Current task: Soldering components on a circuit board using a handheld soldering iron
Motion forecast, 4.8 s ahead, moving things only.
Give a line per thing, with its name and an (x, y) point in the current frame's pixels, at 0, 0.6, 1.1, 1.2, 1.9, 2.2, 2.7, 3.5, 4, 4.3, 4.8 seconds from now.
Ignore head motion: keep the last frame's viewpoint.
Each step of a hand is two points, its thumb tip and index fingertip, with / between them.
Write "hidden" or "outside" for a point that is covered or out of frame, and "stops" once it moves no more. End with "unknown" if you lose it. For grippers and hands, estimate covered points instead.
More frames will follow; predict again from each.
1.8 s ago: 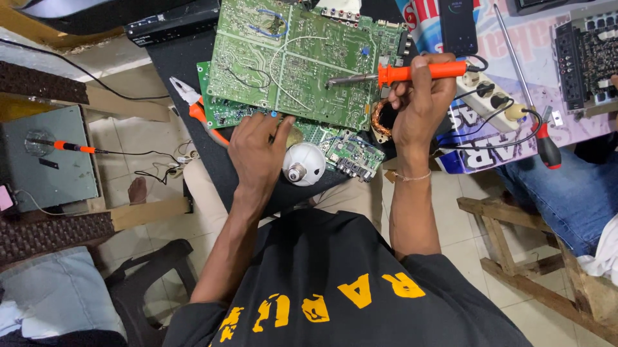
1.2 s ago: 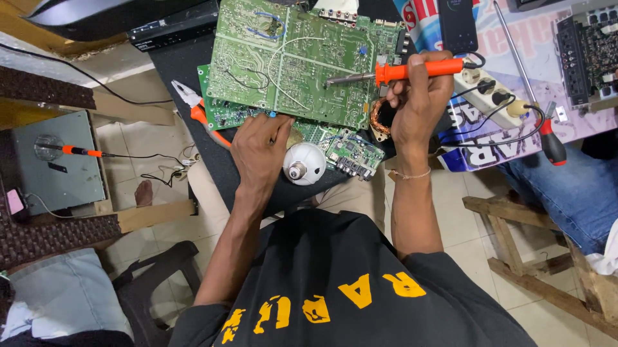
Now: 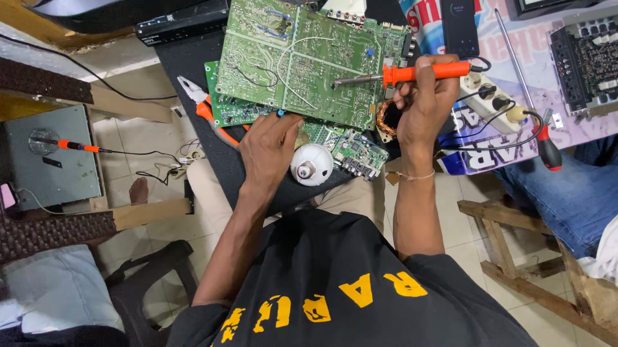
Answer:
left hand: (297, 121)/(298, 120) (307, 127)/(303, 123) (305, 124)/(298, 125) (304, 123)/(297, 124) (301, 119)/(292, 125) (299, 119)/(287, 130) (296, 119)/(288, 128) (296, 119)/(288, 127) (296, 119)/(284, 134) stops

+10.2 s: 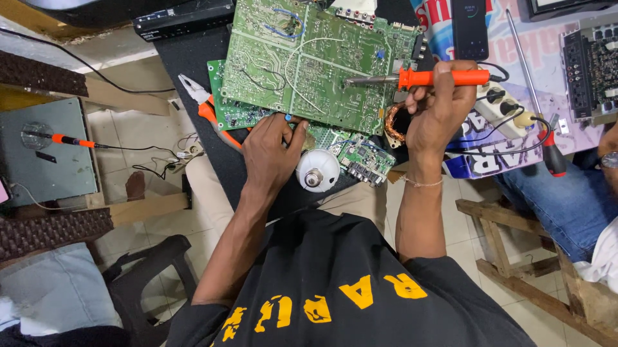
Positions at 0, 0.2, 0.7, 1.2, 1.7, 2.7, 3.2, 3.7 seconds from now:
large green circuit board: (308, 66) (308, 66) (308, 66) (308, 66) (308, 66) (308, 66) (310, 65) (295, 86)
left hand: (302, 122)/(286, 141) (302, 122)/(285, 142) (302, 122)/(286, 141) (302, 122)/(285, 141) (302, 122)/(285, 139) (227, 80)/(222, 71) (237, 82)/(244, 77) (231, 114)/(235, 117)

